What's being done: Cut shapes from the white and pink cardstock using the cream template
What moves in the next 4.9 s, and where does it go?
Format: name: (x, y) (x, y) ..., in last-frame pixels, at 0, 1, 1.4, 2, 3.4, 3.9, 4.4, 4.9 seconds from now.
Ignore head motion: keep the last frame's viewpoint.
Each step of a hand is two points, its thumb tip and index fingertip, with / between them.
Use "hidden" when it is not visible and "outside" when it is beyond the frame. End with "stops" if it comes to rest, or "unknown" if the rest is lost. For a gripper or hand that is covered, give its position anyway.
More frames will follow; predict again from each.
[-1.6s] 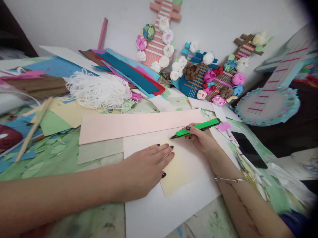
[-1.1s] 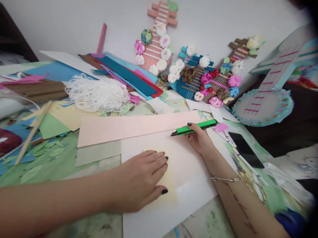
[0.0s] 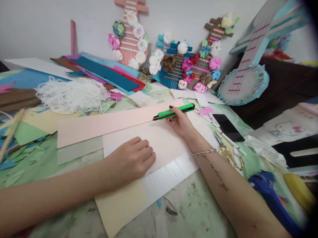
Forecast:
green utility knife: (174, 112) (185, 104) (193, 97) (202, 106) (165, 136) (162, 137) (158, 139) (157, 139)
pale pink paper sheet: (161, 142) (163, 134) (163, 127) (159, 123) (157, 119) stops
left hand: (151, 156)/(151, 160) (148, 145)/(158, 146) (138, 123)/(147, 124) (138, 110)/(138, 108) stops
right hand: (169, 107)/(172, 110) (182, 97)/(184, 102) (193, 89)/(193, 94) (204, 77)/(200, 108) (174, 139)/(156, 129) (172, 140)/(149, 131) (168, 141)/(146, 133) (167, 140)/(146, 133)

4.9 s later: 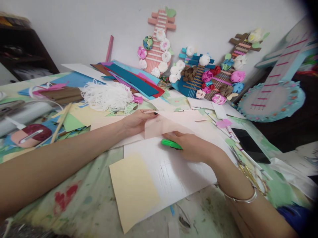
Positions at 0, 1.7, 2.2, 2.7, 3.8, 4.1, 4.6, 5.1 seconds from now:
left hand: (160, 116)/(160, 115) (149, 141)/(141, 138) (150, 139)/(143, 142) (150, 136)/(148, 140) (154, 136)/(152, 138) unknown
right hand: (183, 148)/(163, 137) (187, 150)/(162, 139) (189, 151)/(161, 139) (187, 151)/(161, 139) (184, 150)/(161, 140) stops

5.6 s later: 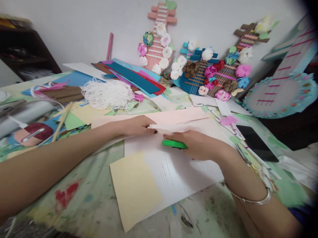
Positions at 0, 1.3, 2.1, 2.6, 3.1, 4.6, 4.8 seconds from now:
left hand: (156, 132)/(157, 134) (161, 132)/(156, 134) (152, 131)/(157, 135) (149, 131)/(156, 134) (153, 131)/(154, 133) (159, 132)/(156, 133) (158, 131)/(157, 133)

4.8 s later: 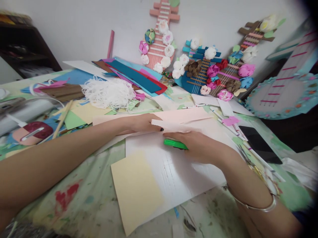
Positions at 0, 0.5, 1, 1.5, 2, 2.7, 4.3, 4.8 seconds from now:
green utility knife: (177, 144) (176, 144) (178, 152) (171, 152) (178, 144) (178, 143) (178, 143) (196, 157)
pale pink paper sheet: (174, 128) (174, 129) (174, 130) (173, 132) (175, 128) (175, 127) (175, 125) (178, 138)
right hand: (185, 147)/(164, 138) (184, 147)/(163, 137) (195, 154)/(167, 143) (185, 154)/(163, 140) (182, 148)/(168, 135) (183, 146)/(165, 135) (184, 147)/(165, 134) (208, 159)/(178, 160)

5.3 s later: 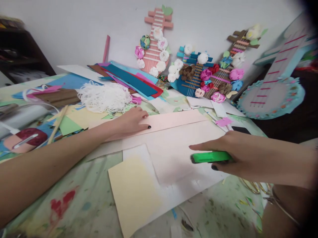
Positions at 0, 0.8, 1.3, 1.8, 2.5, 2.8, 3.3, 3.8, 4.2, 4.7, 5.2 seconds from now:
green utility knife: (213, 157) (180, 174) (219, 93) (194, 164) (196, 180) (196, 183) (197, 183) (196, 185) (196, 184) (196, 179) (196, 179)
left hand: (150, 126)/(149, 119) (145, 119)/(142, 119) (166, 138)/(163, 139) (174, 178)/(175, 172) (178, 175)/(183, 171) (175, 179)/(181, 176) (178, 173)/(181, 173) (175, 176)/(182, 175) (177, 172)/(181, 174) (172, 167)/(177, 165) (170, 169)/(177, 167)
right hand: (218, 162)/(191, 150) (194, 176)/(164, 162) (210, 106)/(204, 104) (197, 165)/(182, 151) (189, 168)/(184, 168) (189, 168)/(187, 173) (190, 168)/(188, 174) (188, 170)/(189, 179) (188, 168)/(190, 178) (187, 166)/(185, 167) (188, 166)/(185, 168)

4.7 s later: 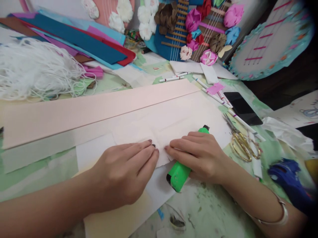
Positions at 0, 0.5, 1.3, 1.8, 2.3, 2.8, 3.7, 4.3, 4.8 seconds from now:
green utility knife: (184, 169) (184, 169) (185, 166) (186, 164) (187, 164) (183, 158) (181, 155) (180, 151) (176, 147)
pale pink paper sheet: (160, 127) (159, 127) (157, 126) (157, 126) (157, 126) (157, 126) (154, 125) (154, 125) (152, 124)
left hand: (150, 162)/(159, 156) (147, 167)/(158, 158) (139, 156)/(152, 148) (146, 168)/(152, 148) (145, 179)/(152, 149) (143, 190)/(154, 144) (140, 185)/(153, 140) (137, 177)/(154, 141) (137, 177)/(149, 140)
right hand: (172, 155)/(171, 154) (173, 155)/(170, 156) (181, 161)/(163, 143) (181, 163)/(163, 144) (183, 161)/(162, 144) (179, 156)/(160, 137) (175, 152)/(159, 130) (176, 150)/(156, 133) (170, 147)/(156, 124)

